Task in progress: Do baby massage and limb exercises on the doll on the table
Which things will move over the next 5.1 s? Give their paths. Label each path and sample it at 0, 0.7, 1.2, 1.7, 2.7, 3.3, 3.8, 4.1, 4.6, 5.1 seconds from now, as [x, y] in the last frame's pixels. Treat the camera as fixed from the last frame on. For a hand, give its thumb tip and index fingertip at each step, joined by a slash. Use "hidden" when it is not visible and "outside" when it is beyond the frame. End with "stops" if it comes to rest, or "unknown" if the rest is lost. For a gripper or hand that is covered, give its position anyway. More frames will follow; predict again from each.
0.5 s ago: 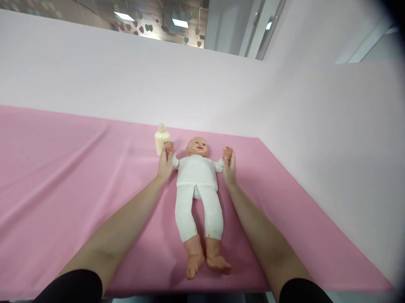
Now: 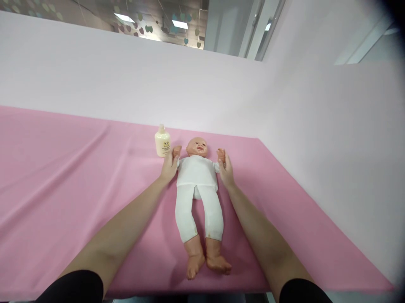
left hand: [177, 156]/[177, 148] [178, 156]/[177, 148] [176, 155]/[175, 146] [163, 152]/[163, 146] [155, 153]/[154, 151] [182, 158]/[182, 149] [157, 153]/[155, 150] [175, 154]/[172, 145] [183, 163]/[182, 152] [179, 159]/[177, 151]
right hand: [220, 160]/[224, 149] [216, 162]/[219, 150] [220, 160]/[225, 149] [230, 159]/[237, 151] [237, 160]/[241, 153] [214, 164]/[216, 152] [233, 163]/[240, 156] [220, 161]/[224, 149] [215, 166]/[216, 154] [218, 163]/[219, 153]

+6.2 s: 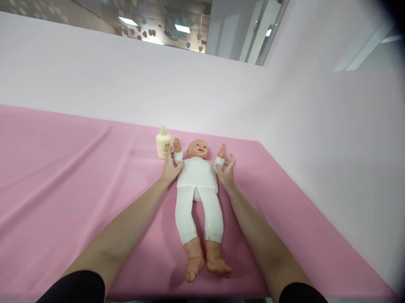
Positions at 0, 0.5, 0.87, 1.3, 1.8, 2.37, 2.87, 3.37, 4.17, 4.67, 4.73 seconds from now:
left hand: [182, 162]/[174, 147] [190, 171]/[188, 167] [183, 161]/[175, 148] [181, 161]/[176, 149] [180, 162]/[177, 155] [184, 164]/[178, 151] [185, 163]/[181, 151] [179, 162]/[178, 151] [180, 165]/[176, 151] [188, 166]/[185, 158] [190, 170]/[188, 165]
right hand: [217, 165]/[230, 154] [211, 173]/[211, 167] [218, 165]/[226, 153] [222, 165]/[223, 155] [217, 166]/[218, 158] [215, 167]/[224, 157] [212, 167]/[222, 155] [220, 167]/[223, 156] [216, 167]/[223, 157] [211, 169]/[220, 157] [209, 171]/[215, 160]

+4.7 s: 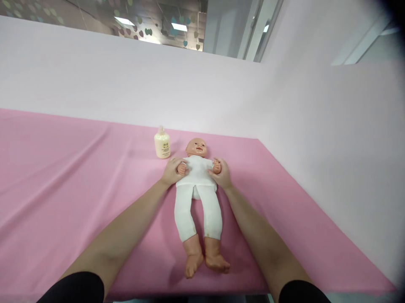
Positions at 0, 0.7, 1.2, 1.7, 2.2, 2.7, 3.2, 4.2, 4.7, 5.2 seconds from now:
left hand: [189, 169]/[187, 164] [181, 161]/[173, 149] [180, 162]/[180, 154] [180, 162]/[176, 155] [184, 163]/[175, 150] [188, 168]/[185, 161] [181, 161]/[174, 148] [180, 161]/[177, 155] [180, 161]/[179, 156] [185, 162]/[170, 146]
right hand: [208, 170]/[213, 158] [213, 165]/[221, 154] [217, 165]/[217, 158] [216, 166]/[217, 159] [211, 167]/[221, 154] [207, 169]/[212, 160] [214, 164]/[222, 151] [216, 164]/[218, 155] [216, 163]/[216, 157] [215, 164]/[226, 152]

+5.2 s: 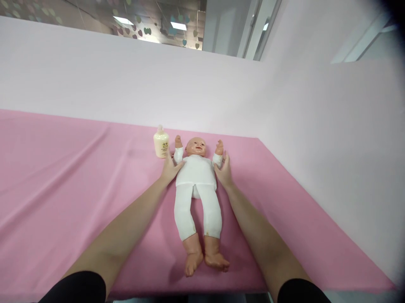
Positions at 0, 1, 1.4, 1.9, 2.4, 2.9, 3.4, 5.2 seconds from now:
left hand: [185, 162]/[170, 146] [184, 162]/[178, 150] [180, 162]/[175, 149] [179, 162]/[177, 154] [183, 163]/[173, 146] [186, 165]/[183, 152] [185, 150]/[182, 144] [184, 146]/[182, 147]
right hand: [214, 163]/[225, 151] [213, 165]/[218, 153] [218, 163]/[220, 153] [216, 164]/[218, 156] [215, 164]/[225, 152] [212, 166]/[216, 155] [210, 150]/[210, 147] [206, 147]/[208, 146]

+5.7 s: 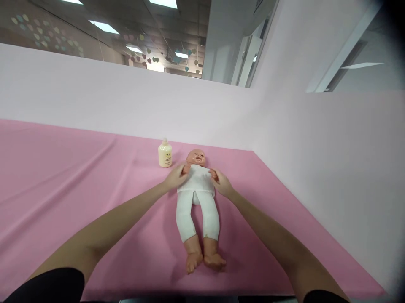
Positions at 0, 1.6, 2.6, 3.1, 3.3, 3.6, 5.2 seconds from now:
left hand: [188, 173]/[190, 168] [153, 167]/[152, 165] [187, 184]/[193, 176] [171, 168]/[170, 162] [160, 165]/[158, 162] [164, 165]/[161, 161] [174, 170]/[172, 165]

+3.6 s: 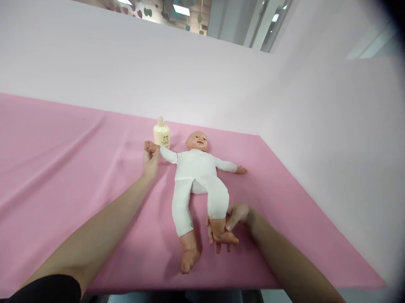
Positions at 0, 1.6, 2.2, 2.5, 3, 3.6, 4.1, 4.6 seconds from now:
left hand: [159, 150]/[156, 145] [171, 156]/[168, 150] [186, 170]/[189, 162] [166, 152]/[162, 147] [155, 150]/[154, 147] [185, 171]/[192, 166] [178, 163]/[180, 155] [155, 150]/[153, 148]
right hand: [228, 229]/[212, 230] [224, 189]/[216, 203] [220, 179]/[213, 187] [228, 197]/[213, 209] [229, 225]/[209, 225] [217, 181]/[214, 186] [219, 207]/[204, 205] [232, 241]/[212, 234]

